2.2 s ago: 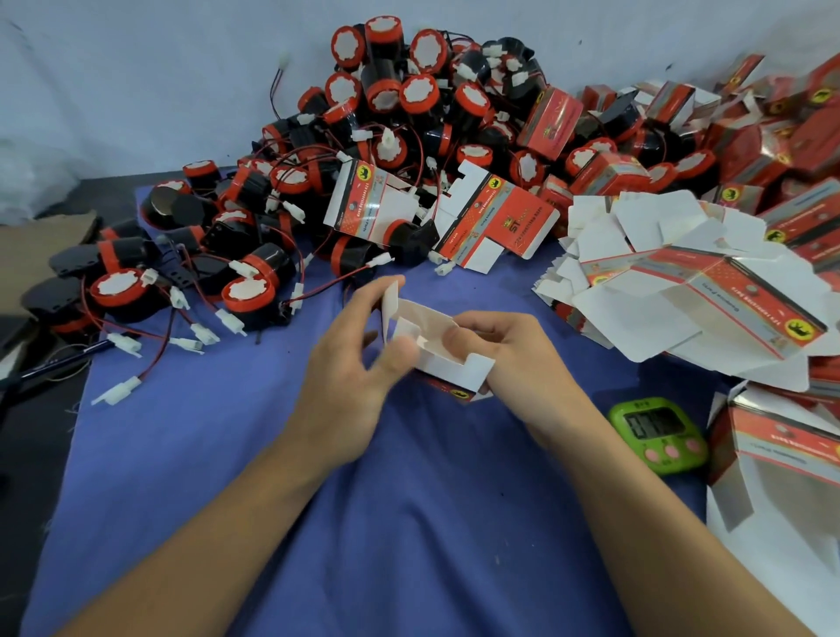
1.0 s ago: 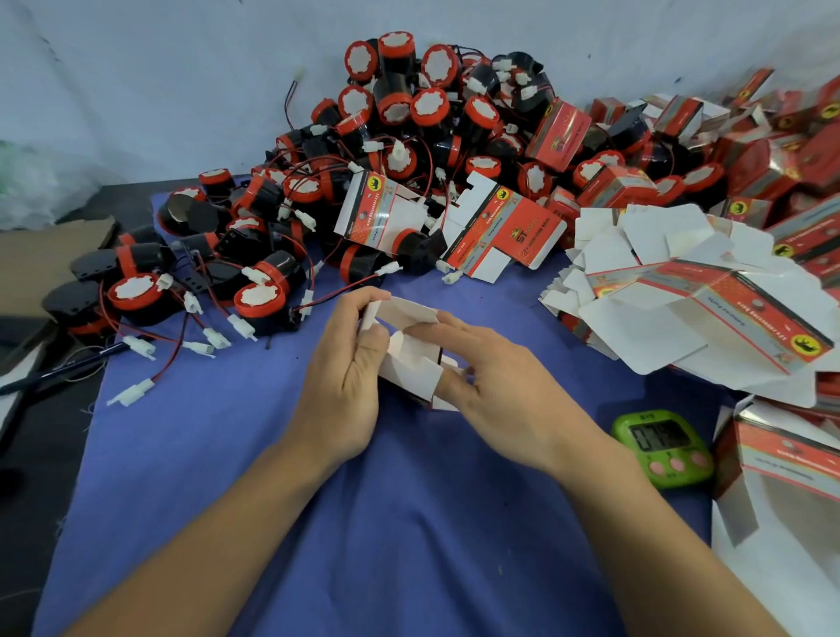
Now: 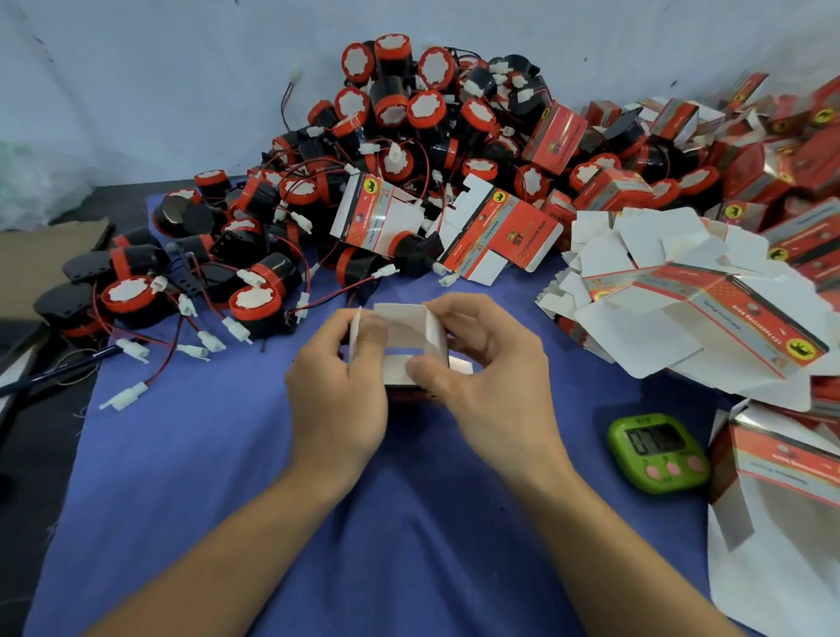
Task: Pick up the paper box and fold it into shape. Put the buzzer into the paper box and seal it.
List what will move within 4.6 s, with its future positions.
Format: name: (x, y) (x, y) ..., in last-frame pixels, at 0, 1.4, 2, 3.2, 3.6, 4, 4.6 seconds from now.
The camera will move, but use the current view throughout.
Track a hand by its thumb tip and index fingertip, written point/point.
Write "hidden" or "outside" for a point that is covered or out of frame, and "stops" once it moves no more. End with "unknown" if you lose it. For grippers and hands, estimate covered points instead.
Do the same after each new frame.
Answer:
red and white paper box: (400, 352) (421, 384) (434, 377) (415, 348) (427, 349) (441, 365) (429, 366)
red and black buzzer with wire: (262, 294) (262, 294) (262, 294) (361, 261) (461, 305) (428, 358) (414, 365)
left hand: (366, 313)/(385, 337) (394, 357)/(424, 348) (421, 352)/(425, 311) (386, 293)/(333, 221) (449, 369)/(374, 246) (433, 401)/(421, 293) (425, 357)/(409, 314)
right hand: (418, 363)/(421, 317) (431, 371)/(425, 367) (440, 338)/(422, 345) (428, 335)/(454, 262) (496, 313)/(485, 293) (465, 332)/(475, 356) (521, 286)/(513, 296)

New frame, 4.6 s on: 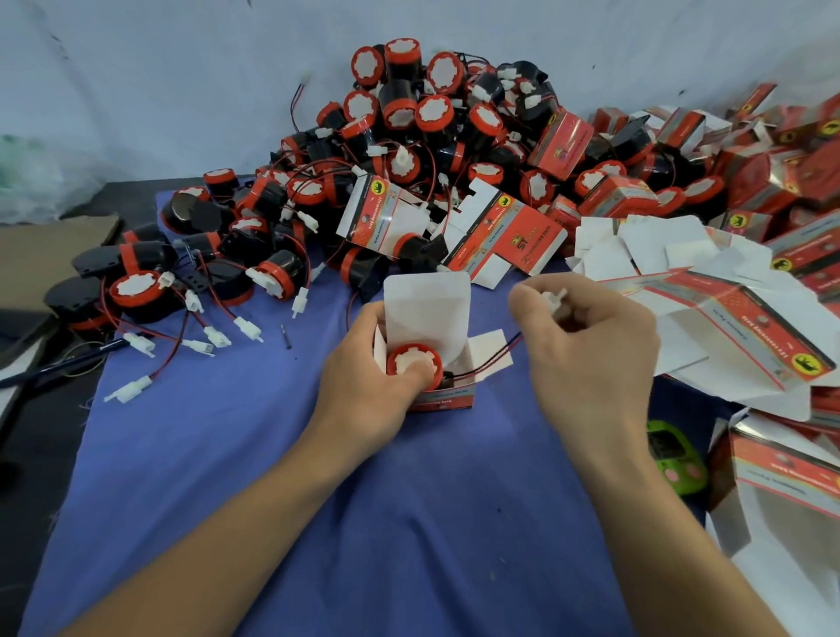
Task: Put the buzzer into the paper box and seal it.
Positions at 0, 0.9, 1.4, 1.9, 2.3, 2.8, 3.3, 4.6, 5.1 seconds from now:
red and white paper box: (430, 368) (433, 379) (434, 377) (432, 376) (436, 383) (450, 398) (446, 394) (436, 402) (440, 392)
red and black buzzer with wire: (416, 366) (420, 371) (421, 373) (420, 371) (426, 379) (442, 388) (448, 387) hidden hidden
left hand: (427, 359)/(412, 316) (431, 369)/(425, 328) (445, 376)/(429, 329) (449, 366)/(425, 324) (439, 372)/(424, 334) (420, 361)/(461, 349) (458, 384)/(429, 346) (419, 381)/(437, 355) (432, 413)/(440, 360)
right hand: (524, 291)/(515, 300) (505, 377)/(478, 374) (468, 367)/(456, 367) (467, 358)/(444, 365) (465, 373)/(461, 415) (485, 386)/(464, 390) (503, 374)/(533, 352) (460, 385)/(441, 367) (447, 423)/(441, 378)

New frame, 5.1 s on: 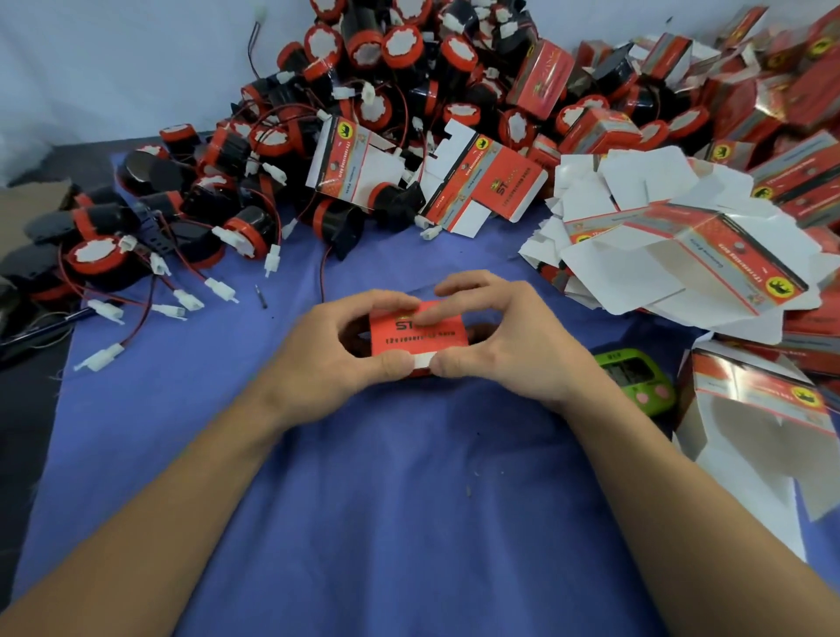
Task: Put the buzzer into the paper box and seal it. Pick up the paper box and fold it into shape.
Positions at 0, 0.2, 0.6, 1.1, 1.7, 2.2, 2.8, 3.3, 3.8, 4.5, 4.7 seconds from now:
red and white paper box: (417, 336) (425, 340) (421, 345) (418, 342) (418, 339) (420, 338) outside (760, 38) (814, 103) stops
red and white paper box: (756, 420) (756, 420) (756, 420) (756, 420) (756, 420) (756, 420) (756, 420) (731, 434) (620, 398) (455, 268) (428, 289)
left hand: (412, 359)/(418, 307) (415, 338)/(416, 301) (397, 299)/(423, 294) (392, 297)/(419, 296) (403, 334)/(419, 298) (416, 330)/(428, 295) (395, 296)/(401, 276) (426, 352)/(429, 327) (425, 354)/(441, 313) (437, 306)/(417, 237) (381, 281)/(380, 244)
right hand: (428, 368)/(420, 325) (429, 333)/(423, 305) (435, 309)/(423, 302) (431, 298)/(425, 305) (432, 320)/(417, 323) (418, 380)/(417, 312) (605, 91)/(586, 96) (677, 413)/(641, 375) (618, 355)/(599, 343) (430, 289)/(439, 310) (428, 277)/(446, 325)

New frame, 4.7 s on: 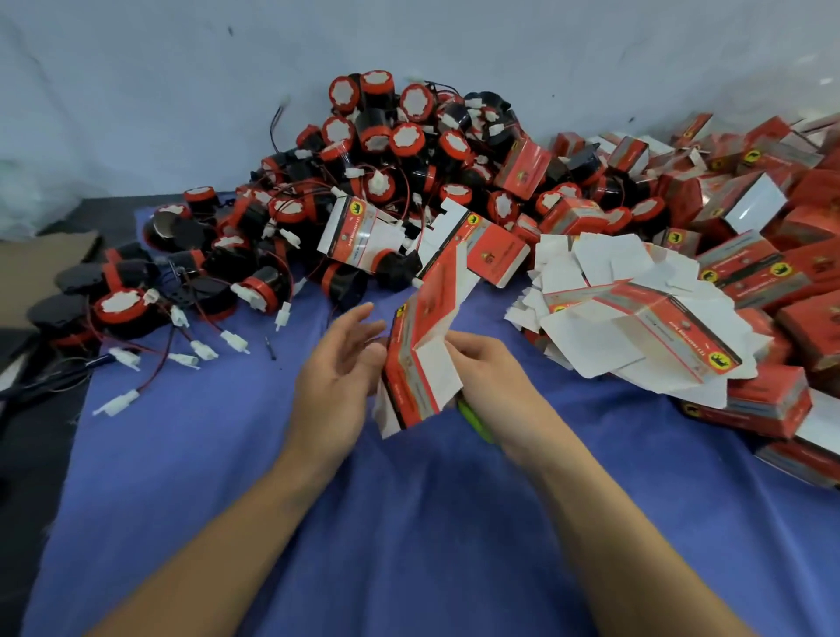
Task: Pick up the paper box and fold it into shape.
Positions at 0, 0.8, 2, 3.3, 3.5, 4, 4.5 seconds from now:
red and white paper box: (423, 348) (400, 356) (400, 374) (413, 370) (408, 383) (376, 382) (417, 369)
left hand: (383, 342)/(384, 310) (355, 323)/(403, 336) (385, 366)/(384, 312) (409, 381)/(408, 322) (405, 393)/(397, 331) (361, 374)/(375, 340) (392, 356)/(411, 341)
right hand: (425, 341)/(439, 383) (433, 350)/(442, 304) (429, 365)/(409, 335) (425, 353)/(416, 353) (413, 375)/(407, 362) (393, 391)/(383, 355) (443, 349)/(424, 330)

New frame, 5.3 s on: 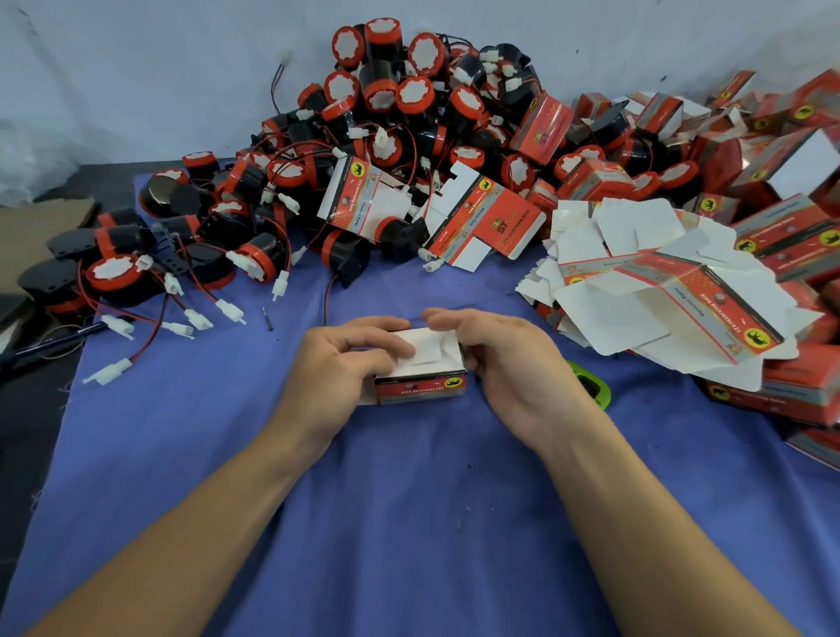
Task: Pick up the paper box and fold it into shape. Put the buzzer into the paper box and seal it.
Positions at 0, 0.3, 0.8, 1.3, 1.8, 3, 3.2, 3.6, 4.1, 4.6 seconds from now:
red and white paper box: (420, 366) (417, 368) (422, 375) (417, 352) (400, 338) (403, 348) (407, 347) (397, 366) (404, 358) (405, 356)
red and black buzzer with wire: (399, 238) (399, 238) (399, 238) (399, 238) (399, 238) (396, 259) (420, 194) (380, 321) (392, 353) (396, 357)
left hand: (393, 366)/(414, 363) (405, 362)/(416, 330) (408, 337)/(415, 315) (420, 338)/(414, 289) (367, 324)/(375, 284) (366, 324)/(378, 294) (368, 325)/(381, 296) (379, 327)/(387, 320) (385, 329)/(394, 314) (376, 322)/(391, 300)
right hand: (450, 338)/(426, 329) (429, 358)/(418, 334) (436, 328)/(426, 335) (432, 371)/(402, 301) (441, 364)/(424, 358) (406, 271)/(429, 278) (417, 212)/(418, 202) (423, 341)/(380, 297) (415, 350)/(392, 344) (421, 354)/(402, 349)

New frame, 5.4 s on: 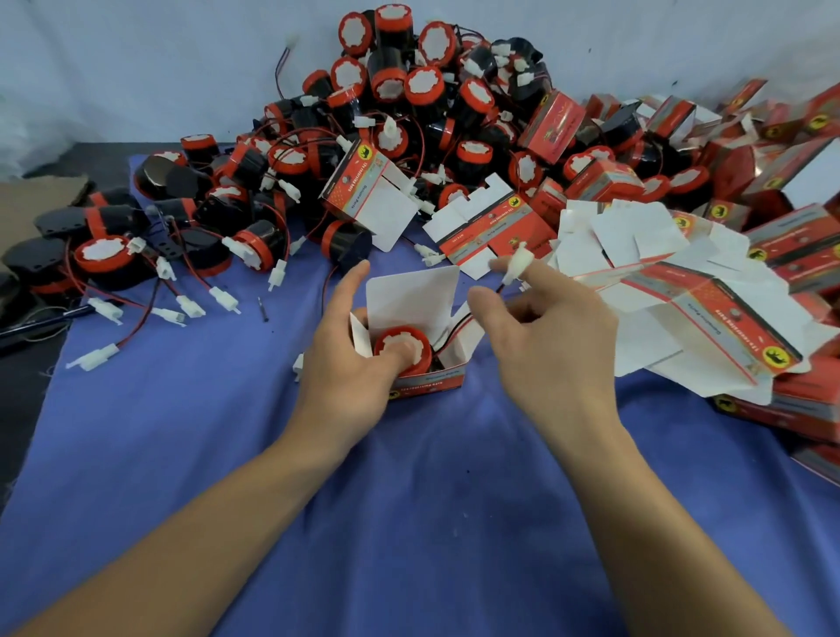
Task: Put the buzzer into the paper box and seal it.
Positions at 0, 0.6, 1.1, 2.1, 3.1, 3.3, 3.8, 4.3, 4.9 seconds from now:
left hand: (415, 338)/(366, 260) (420, 341)/(387, 265) (412, 338)/(381, 273) (413, 341)/(389, 269) (414, 344)/(399, 280) (414, 341)/(394, 275) (415, 343)/(398, 278) (414, 342)/(401, 283) (404, 334)/(405, 296)
right hand: (487, 286)/(489, 293) (504, 294)/(487, 300) (441, 351)/(420, 354) (465, 337)/(451, 330) (452, 316)/(439, 321) (455, 331)/(439, 330) (487, 309)/(460, 278) (441, 348)/(425, 319) (445, 316)/(433, 318)

